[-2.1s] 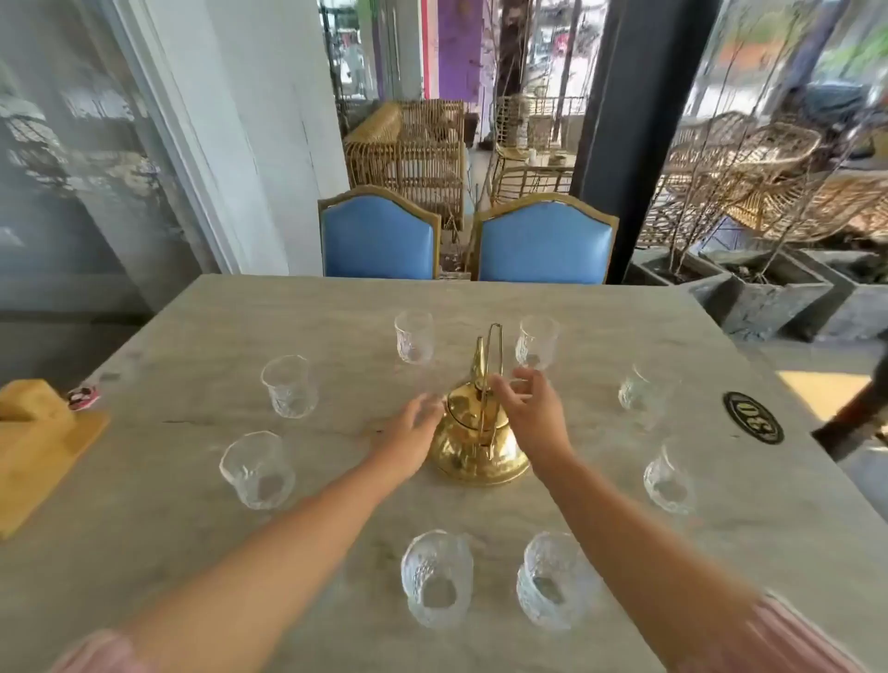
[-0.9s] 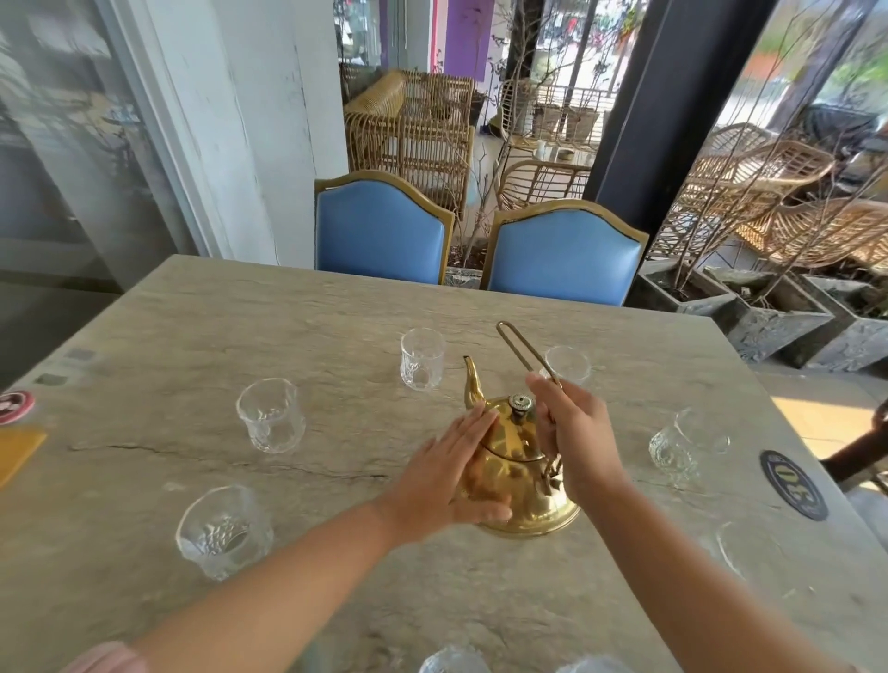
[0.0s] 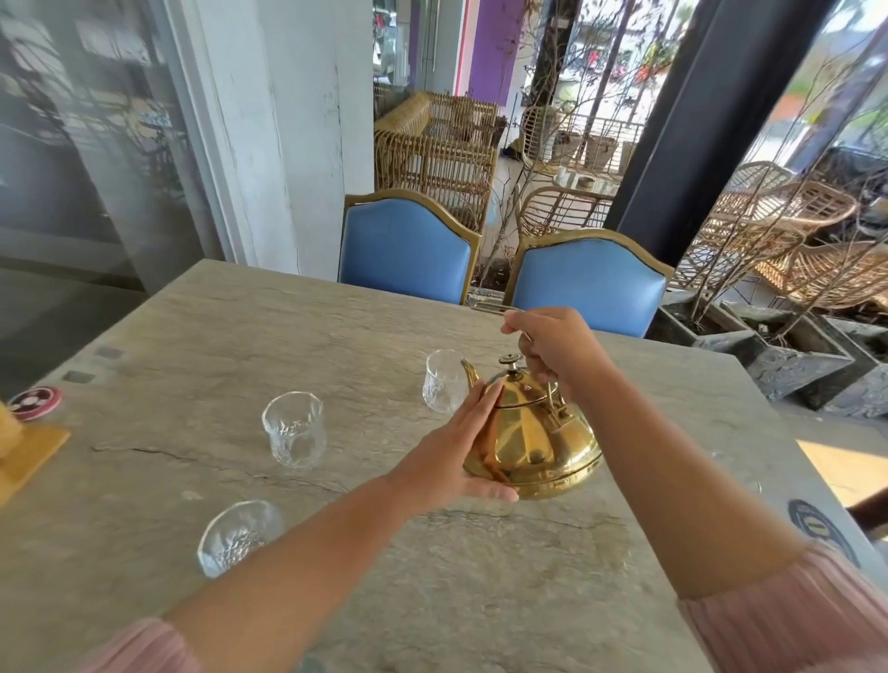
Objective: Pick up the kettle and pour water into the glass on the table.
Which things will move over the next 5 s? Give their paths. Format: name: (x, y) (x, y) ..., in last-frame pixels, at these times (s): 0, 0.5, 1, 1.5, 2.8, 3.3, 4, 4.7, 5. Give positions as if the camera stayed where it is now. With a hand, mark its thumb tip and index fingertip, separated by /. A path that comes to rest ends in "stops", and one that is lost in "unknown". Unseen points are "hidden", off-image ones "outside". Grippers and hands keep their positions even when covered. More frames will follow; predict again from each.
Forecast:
gold metal kettle: (531, 434) (530, 432) (533, 432) (535, 428) (524, 459) (641, 512) (694, 498) (695, 482) (697, 482)
left hand: (519, 495)/(501, 377) (519, 491)/(498, 373) (522, 488)/(500, 372) (523, 484)/(500, 367) (495, 518)/(514, 401) (590, 566)/(627, 437) (655, 548)/(668, 423) (662, 527)/(662, 412) (663, 528)/(667, 411)
right hand: (510, 315)/(503, 334) (501, 313)/(493, 329) (500, 315)/(495, 330) (500, 306)/(494, 322) (536, 350)/(558, 382) (678, 383)/(706, 430) (707, 389)/(714, 396) (685, 361)/(675, 369) (684, 360)/(671, 367)

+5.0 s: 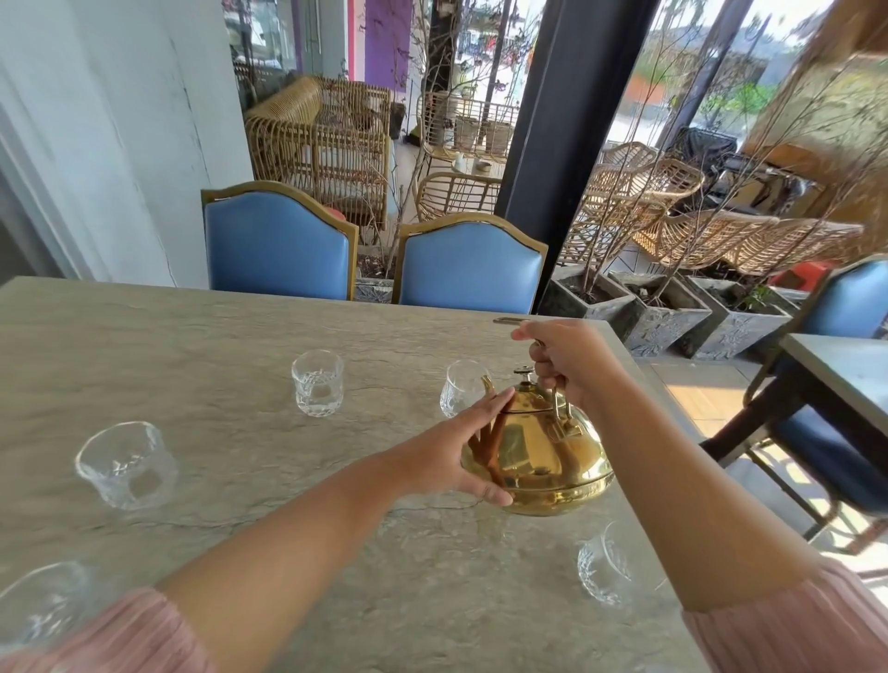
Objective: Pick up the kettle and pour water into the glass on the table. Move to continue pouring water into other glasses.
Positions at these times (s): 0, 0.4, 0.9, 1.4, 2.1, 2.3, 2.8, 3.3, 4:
gold metal kettle: (538, 450) (541, 447) (542, 447) (546, 445) (545, 446) (534, 457) (532, 490) (692, 566) outside
left hand: (511, 499)/(513, 385) (512, 496)/(513, 382) (510, 496)/(514, 381) (515, 493)/(516, 379) (512, 495)/(517, 378) (503, 508)/(516, 387) (491, 546)/(525, 415) (624, 623)/(675, 451) outside
right hand: (522, 334)/(514, 342) (524, 330)/(514, 337) (518, 329)/(514, 336) (520, 325)/(516, 331) (525, 323)/(515, 332) (531, 334)/(524, 345) (563, 377)/(580, 407) (791, 400)/(812, 459) outside

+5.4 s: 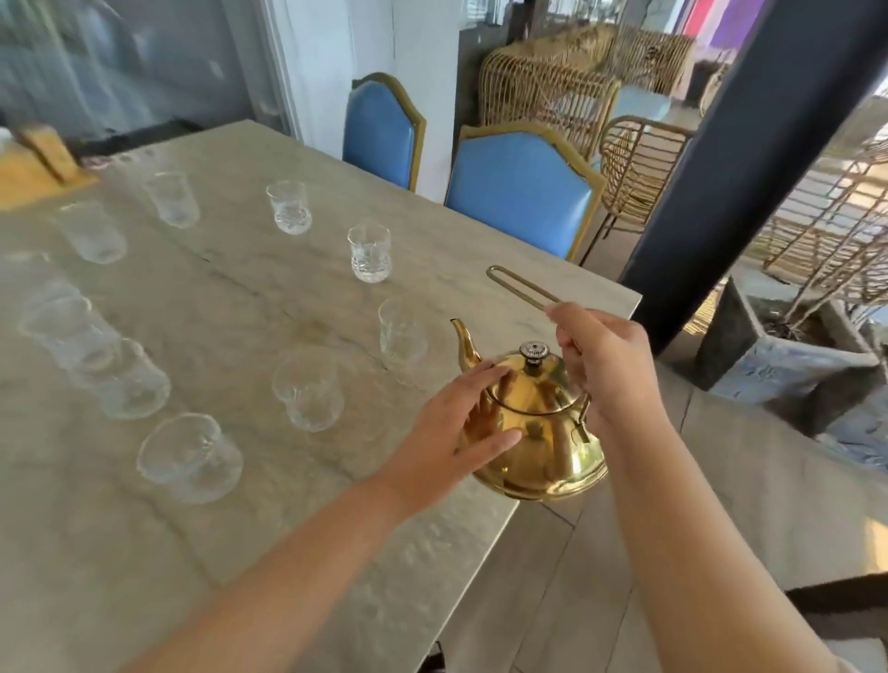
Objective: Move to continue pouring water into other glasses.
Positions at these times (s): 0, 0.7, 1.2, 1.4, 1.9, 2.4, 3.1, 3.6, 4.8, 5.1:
gold metal kettle: (536, 430) (560, 330) (552, 305) (546, 297) (542, 292) (546, 288) (549, 287) (547, 289) (557, 304) (542, 334)
left hand: (522, 428)/(513, 363) (539, 330)/(518, 290) (517, 293)/(502, 277) (512, 291)/(500, 270) (506, 284)/(496, 264) (508, 280)/(502, 256) (509, 280)/(497, 258) (507, 282)/(494, 260) (526, 294)/(501, 266) (497, 326)/(483, 287)
right hand: (544, 302)/(560, 341) (521, 230)/(557, 252) (487, 218)/(492, 244) (477, 211)/(480, 238) (463, 209)/(464, 234) (459, 207)/(461, 232) (460, 209)/(464, 234) (457, 212)/(462, 237) (506, 201)/(539, 222) (483, 212)/(527, 232)

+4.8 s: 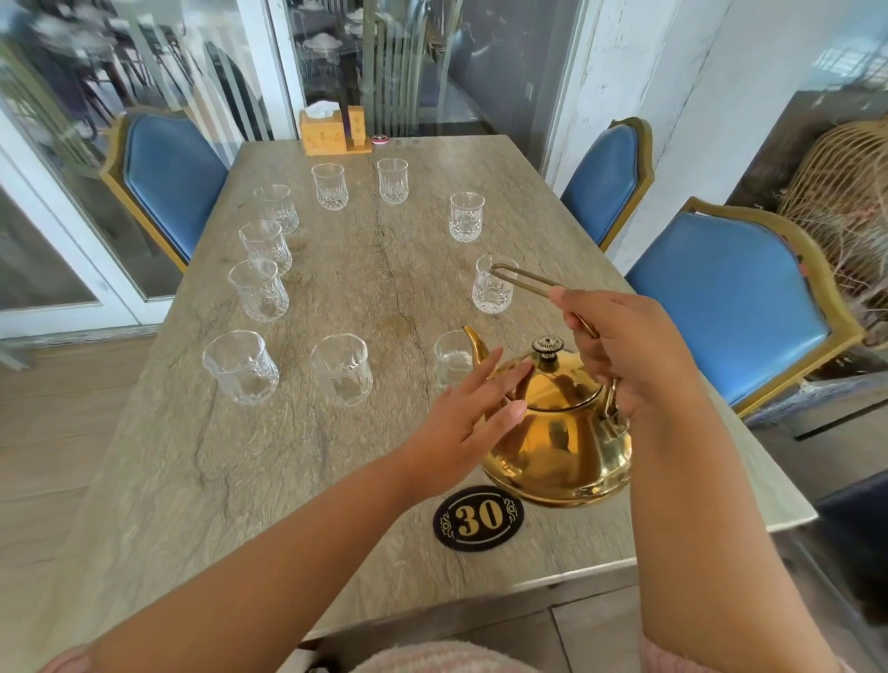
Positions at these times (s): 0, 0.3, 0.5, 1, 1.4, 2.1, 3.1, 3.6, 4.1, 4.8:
gold metal kettle: (554, 433) (480, 449) (401, 453) (315, 450) (331, 439) (349, 431) (349, 429) (351, 430) (346, 434) (304, 470)
left hand: (524, 399)/(534, 356) (446, 410)/(471, 365) (375, 413)/(406, 370) (290, 403)/(333, 368) (297, 398)/(344, 364) (308, 389)/(351, 361) (303, 386)/(344, 361) (299, 387)/(350, 364) (295, 392)/(346, 368) (295, 422)/(336, 376)
right hand: (550, 288)/(571, 329) (488, 287)/(514, 330) (410, 293)/(426, 332) (318, 304)/(310, 330) (308, 292)/(310, 320) (314, 288)/(320, 314) (302, 288)/(319, 314) (300, 288)/(325, 315) (296, 289)/(321, 317) (330, 326)/(323, 367)

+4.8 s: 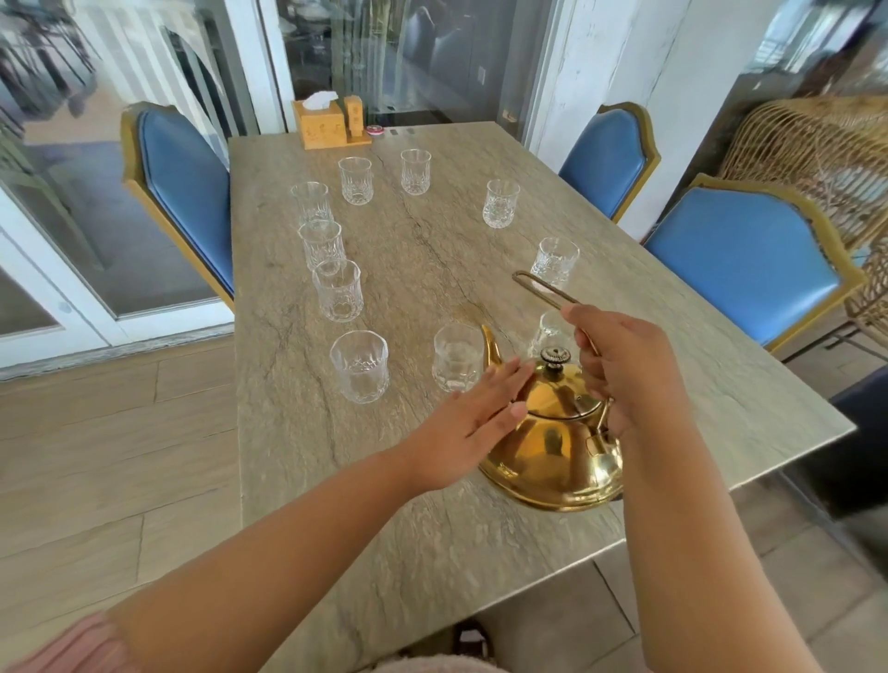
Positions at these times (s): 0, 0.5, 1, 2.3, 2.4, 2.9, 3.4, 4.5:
gold metal kettle: (554, 440) (558, 495) (500, 518) (370, 429) (375, 429) (382, 434) (375, 434) (360, 437)
left hand: (523, 400)/(531, 356) (513, 462)/(520, 404) (455, 486)/(468, 426) (327, 413)/(361, 357) (330, 414)/(364, 359) (338, 418)/(367, 360) (331, 421)/(360, 362) (325, 418)/(354, 361)
right hand: (562, 308)/(581, 344) (565, 341)/(597, 388) (497, 360)/(527, 409) (325, 286)/(355, 310) (325, 288)/(354, 310) (319, 288)/(360, 309) (314, 286)/(357, 311) (317, 284)/(356, 317)

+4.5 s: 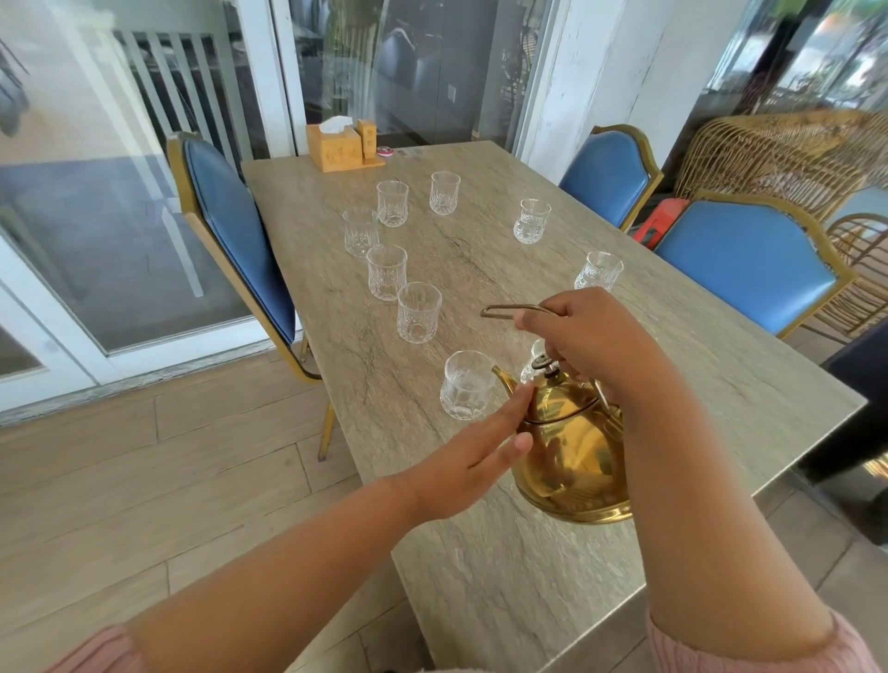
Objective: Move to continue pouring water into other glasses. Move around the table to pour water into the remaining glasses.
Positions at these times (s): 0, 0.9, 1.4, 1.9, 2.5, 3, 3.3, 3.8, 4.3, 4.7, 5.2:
gold metal kettle: (572, 448) (590, 535) (509, 603) (291, 500) (258, 385) (279, 319) (267, 284) (266, 279) (310, 275) (325, 275) (324, 278)
left hand: (530, 435)/(539, 380) (556, 500)/(554, 438) (469, 568)/(472, 489) (251, 472)/(301, 408) (249, 354)/(293, 330) (271, 286)/(320, 283) (264, 254)/(314, 258) (266, 252)/(328, 263) (301, 248)/(368, 256) (314, 246)/(380, 258) (311, 248)/(376, 255)
right hand: (513, 314)/(536, 341) (600, 393)/(627, 435) (503, 425)/(532, 479) (337, 336)/(334, 389) (315, 276)/(298, 307) (347, 229)/(328, 256) (352, 218)/(317, 239) (353, 223)/(320, 232) (385, 209)/(369, 218) (392, 202)/(384, 217) (392, 205)/(387, 222)

